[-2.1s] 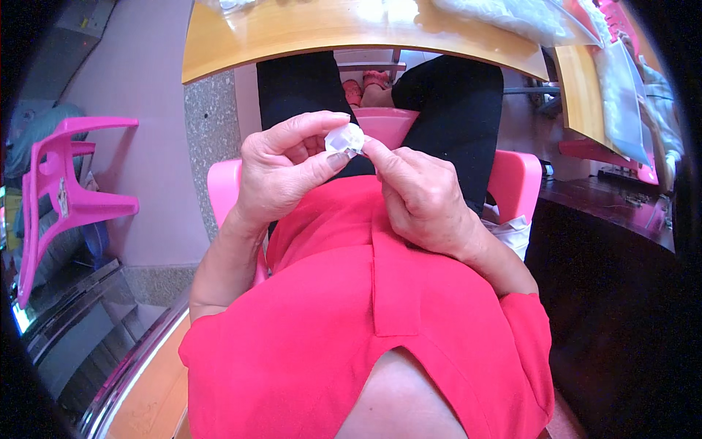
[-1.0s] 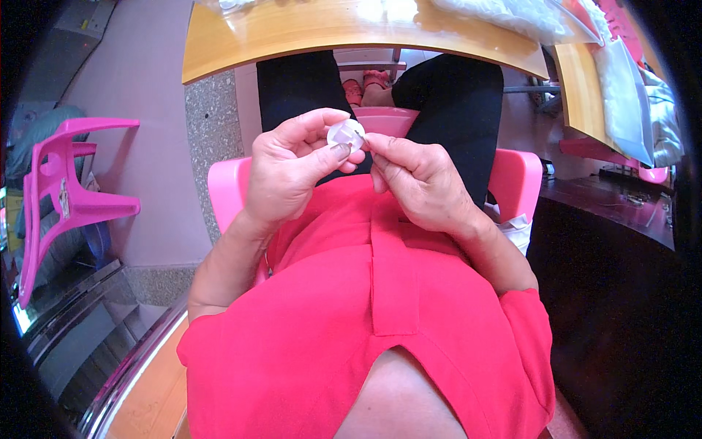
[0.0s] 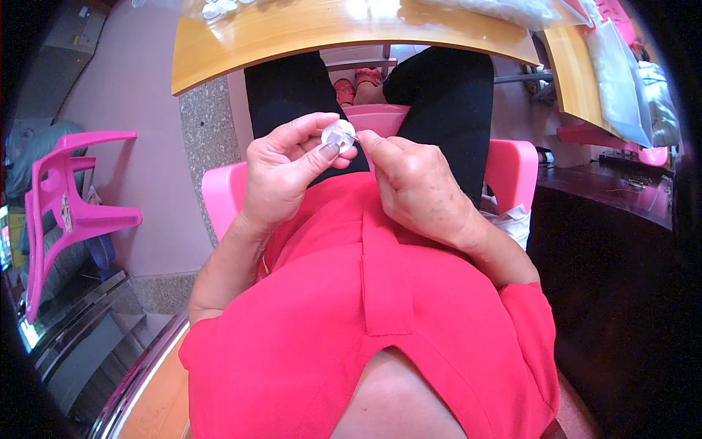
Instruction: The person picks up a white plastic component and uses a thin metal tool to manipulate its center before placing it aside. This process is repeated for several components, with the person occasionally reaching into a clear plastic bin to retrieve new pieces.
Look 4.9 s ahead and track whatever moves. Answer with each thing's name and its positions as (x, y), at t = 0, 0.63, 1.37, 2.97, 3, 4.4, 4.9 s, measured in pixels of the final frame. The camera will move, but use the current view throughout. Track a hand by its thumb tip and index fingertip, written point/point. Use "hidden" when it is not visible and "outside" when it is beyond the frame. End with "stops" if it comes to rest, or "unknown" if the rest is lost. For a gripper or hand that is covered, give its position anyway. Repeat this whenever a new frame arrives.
round white plastic component: (338, 137) (345, 152) (334, 127) (335, 128) (335, 128) (348, 146) (347, 152)
thin metal tool with pink handle: (359, 140) (361, 152) (352, 137) (345, 138) (345, 138) (356, 154) (355, 157)
left hand: (331, 147)/(335, 117) (341, 162)/(349, 137) (332, 145)/(328, 112) (339, 146)/(337, 120) (339, 146)/(336, 120) (337, 148)/(352, 128) (337, 149)/(354, 134)
right hand: (379, 166)/(370, 144) (385, 170)/(374, 159) (365, 154)/(354, 159) (364, 157)/(366, 143) (364, 157)/(367, 143) (381, 175)/(379, 163) (384, 166)/(380, 171)

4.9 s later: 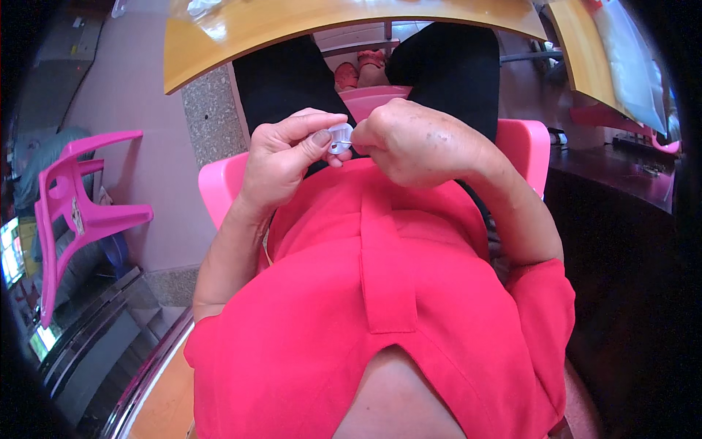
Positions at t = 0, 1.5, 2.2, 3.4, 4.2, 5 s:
round white plastic component: (340, 138) (343, 144) (331, 123) (341, 124) (351, 141) (337, 115)
thin metal tool with pink handle: (350, 143) (350, 149) (366, 122) (352, 131) (356, 146) (359, 123)
left hand: (329, 135)/(346, 119) (334, 140)/(349, 128) (308, 122)/(325, 103) (324, 124)/(336, 108) (345, 139)/(352, 132) (316, 110)/(334, 100)
right hand: (381, 151)/(378, 156) (385, 162)/(374, 153) (402, 144)/(390, 131) (384, 152)/(380, 139) (378, 155)/(382, 146) (394, 145)/(388, 136)

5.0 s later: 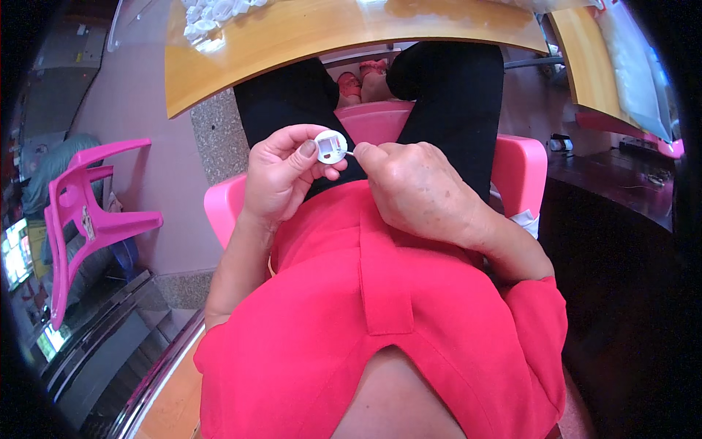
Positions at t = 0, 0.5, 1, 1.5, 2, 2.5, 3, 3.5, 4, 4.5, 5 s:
round white plastic component: (330, 146) (339, 140) (339, 143) (342, 140) outside hidden hidden hidden hidden hidden hidden
round white plastic component: hidden hidden hidden hidden hidden hidden hidden outside (339, 111) (334, 159) (305, 179)
thin metal tool with pink handle: (351, 154) (354, 144) (352, 147) (350, 147) (370, 117) (377, 121) (371, 121) (378, 123) (370, 109) (363, 143) (333, 184)
left hand: (309, 143)/(327, 131) (332, 152)/(338, 132) (328, 152)/(335, 137) (334, 153)/(338, 137) unknown
right hand: (385, 174)/(379, 166) (375, 161)/(373, 159) (374, 163)/(365, 162) (367, 176)/(365, 159) (391, 139)/(392, 137) (396, 141)/(392, 143) (391, 139)/(387, 137) (395, 140)/(392, 140) (369, 122)/(356, 117) (357, 158)/(349, 156) (357, 204)/(331, 172)

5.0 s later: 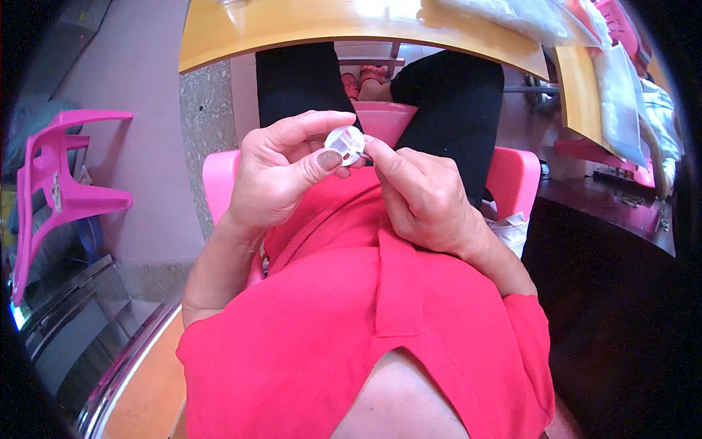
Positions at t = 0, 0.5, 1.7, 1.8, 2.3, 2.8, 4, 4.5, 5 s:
round white plastic component: (344, 145) (344, 146) (346, 138) (347, 139) (352, 148) (356, 159) (355, 153) (340, 130) (342, 131)
thin metal tool with pink handle: (367, 157) (362, 155) (363, 142) (363, 142) (363, 150) (363, 160) (362, 157) (357, 143) (357, 144)
left hand: (339, 159)/(347, 119) (340, 159)/(352, 122) (340, 149)/(347, 114) (340, 150)/(348, 115) (347, 163)/(356, 129) (351, 171)/(363, 144) (350, 159)/(361, 134) (333, 140)/(339, 104) (338, 147)/(340, 107)
right hand: (385, 182)/(371, 143) (382, 180)/(368, 144) (389, 170)/(374, 135) (390, 171)/(375, 137) (389, 177)/(380, 147) (391, 189)/(380, 174) (386, 178)/(377, 170) (368, 157)/(358, 161) (363, 155)/(353, 158)

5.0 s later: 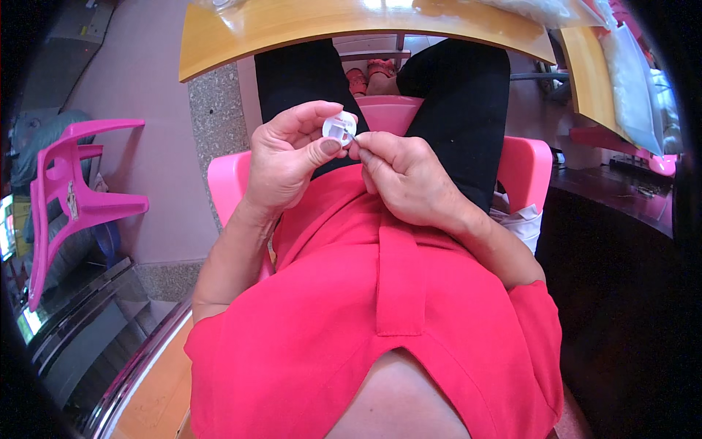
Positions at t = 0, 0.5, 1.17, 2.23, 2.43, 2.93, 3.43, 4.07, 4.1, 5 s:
round white plastic component: (339, 130) (350, 142) (344, 138) (351, 145) (353, 145) (350, 144) (351, 146) (358, 162) (358, 162) (353, 144)
thin metal tool with pink handle: (355, 142) (358, 150) (372, 131) (362, 152) (361, 152) (361, 148) (358, 152) hidden hidden (358, 151)
left hand: (335, 145)/(336, 106) (352, 160)/(357, 130) (332, 140)/(348, 117) (341, 139)/(359, 124) (344, 141)/(360, 124) (341, 140)/(356, 123) (346, 144)/(360, 127) (359, 155)/(368, 144) (359, 157)/(368, 144) (346, 141)/(360, 127)
right hand: (362, 152)/(353, 156) (382, 170)/(376, 163) (393, 156)/(389, 146) (379, 169)/(389, 163) (378, 169)/(390, 162) (384, 168)/(380, 145) (380, 169)/(381, 154) (388, 178)/(382, 171) (390, 178)/(382, 171) (382, 167)/(379, 161)

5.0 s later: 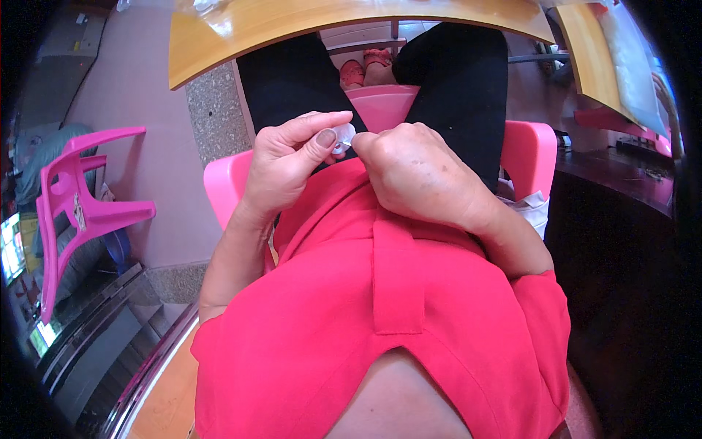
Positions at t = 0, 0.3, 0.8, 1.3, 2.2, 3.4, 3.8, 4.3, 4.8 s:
round white plastic component: (343, 138) (348, 146) (317, 110) outside hidden hidden hidden hidden hidden
round white plastic component: hidden hidden hidden hidden hidden (313, 127) (322, 140) (326, 143) (328, 146)
thin metal tool with pink handle: (350, 145) (350, 155) (399, 103) (390, 116) (393, 117) (349, 137) (344, 147) stops
left hand: (336, 136)/(350, 120) (343, 139)/(354, 125) (288, 113)/(311, 82) unknown
right hand: (376, 160)/(373, 154) (374, 168)/(374, 156) (427, 118)/(415, 105) (417, 134)/(410, 130) (413, 128)/(410, 133) (376, 157)/(355, 137) (371, 163)/(348, 138) (369, 170)/(348, 145) (364, 159)/(342, 146)

